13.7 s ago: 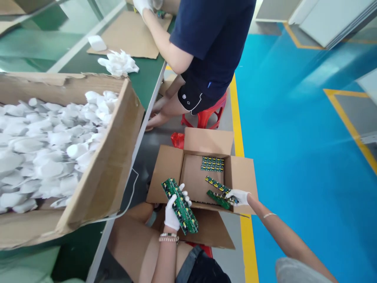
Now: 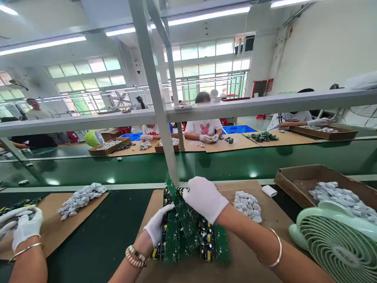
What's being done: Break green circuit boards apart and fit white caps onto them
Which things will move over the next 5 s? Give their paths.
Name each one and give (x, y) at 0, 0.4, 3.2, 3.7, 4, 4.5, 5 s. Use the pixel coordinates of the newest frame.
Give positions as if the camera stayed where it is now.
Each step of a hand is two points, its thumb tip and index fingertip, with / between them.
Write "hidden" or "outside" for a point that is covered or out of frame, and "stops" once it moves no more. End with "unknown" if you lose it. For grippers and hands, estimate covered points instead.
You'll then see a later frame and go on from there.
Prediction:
large stack of green circuit board strips: (178, 224) (187, 234) (196, 230) stops
small bunch of green circuit board strips: (212, 232) (210, 213) hidden (225, 217) stops
green circuit board strip: hidden hidden (172, 208) (169, 217) (155, 216) (193, 168) (192, 165)
left hand: (176, 206)/(179, 206) (185, 205)/(186, 208) unknown
right hand: (189, 189)/(190, 194) (205, 218)/(208, 221) (200, 191)/(209, 200) unknown

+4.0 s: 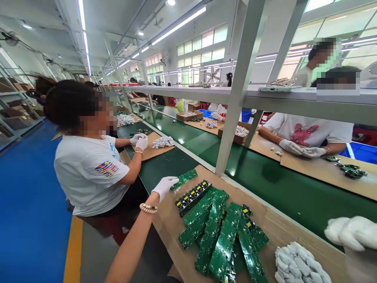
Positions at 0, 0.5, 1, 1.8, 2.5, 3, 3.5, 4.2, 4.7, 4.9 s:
green circuit board strip: (181, 180) (234, 166) (238, 163) (232, 168) (233, 168) (236, 171) (237, 170) (238, 175) (237, 180) (239, 177)
left hand: (182, 180)/(179, 181) (214, 165)/(219, 166) (224, 163)/(227, 164) (225, 164)/(222, 167) (226, 168)/(224, 166) (226, 168)/(224, 167) (231, 169)/(227, 167) (240, 179)/(241, 176) (234, 180)/(238, 179) (239, 180)/(241, 174)

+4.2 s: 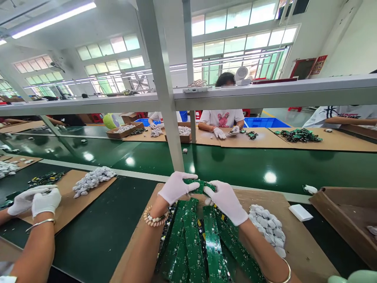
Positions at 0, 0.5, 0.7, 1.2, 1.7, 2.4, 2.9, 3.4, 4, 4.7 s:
green circuit board strip: (199, 186) (200, 189) (200, 186) (202, 186) (201, 192) (193, 194) (198, 192) hidden hidden hidden
green circuit board strip: (173, 237) (173, 237) (173, 237) (173, 237) (173, 237) (170, 236) (166, 216) (203, 191) (200, 187) (200, 187)
left hand: (202, 185)/(202, 180) (198, 188)/(201, 183) (202, 187)/(202, 178) (202, 182)/(194, 184) (198, 186)/(193, 185) (176, 214)/(172, 215) (168, 202)/(168, 202) (189, 192)/(188, 171) (197, 188)/(192, 190) (196, 187)/(192, 189)
right hand: (206, 186)/(205, 190) (200, 195)/(197, 180) (201, 188)/(198, 185) (202, 184)/(205, 191) (206, 188)/(205, 192) (203, 192)/(198, 188) (203, 191)/(199, 181) (216, 182)/(210, 177) (213, 178)/(208, 175) (206, 186)/(202, 183)

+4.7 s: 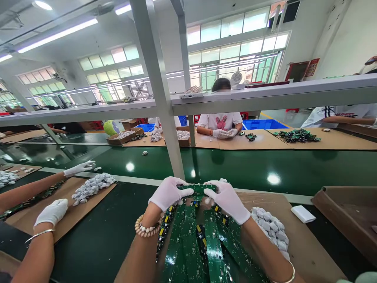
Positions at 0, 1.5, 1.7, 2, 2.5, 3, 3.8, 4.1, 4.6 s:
green circuit board strip: (197, 190) (184, 194) (193, 192) (197, 188) (199, 190) (198, 189) (193, 194) (189, 197) (192, 199)
circuit board strip with yellow components: (165, 230) (165, 230) (165, 230) (165, 230) (165, 230) (165, 230) (165, 230) (165, 230) (156, 233)
left hand: (194, 191)/(190, 192) (188, 193)/(187, 192) (195, 193)/(195, 192) (196, 188)/(195, 187) (200, 187)/(199, 183) (202, 196)/(199, 186) (185, 192)/(183, 188) (177, 200)/(175, 192) (165, 222)/(160, 216)
right hand: (203, 189)/(201, 186) (195, 206)/(193, 181) (197, 195)/(192, 185) (200, 189)/(196, 187) (197, 197)/(194, 183) (199, 192)/(197, 188) (203, 195)/(202, 190) (200, 201)/(197, 198) (203, 194)/(199, 195)

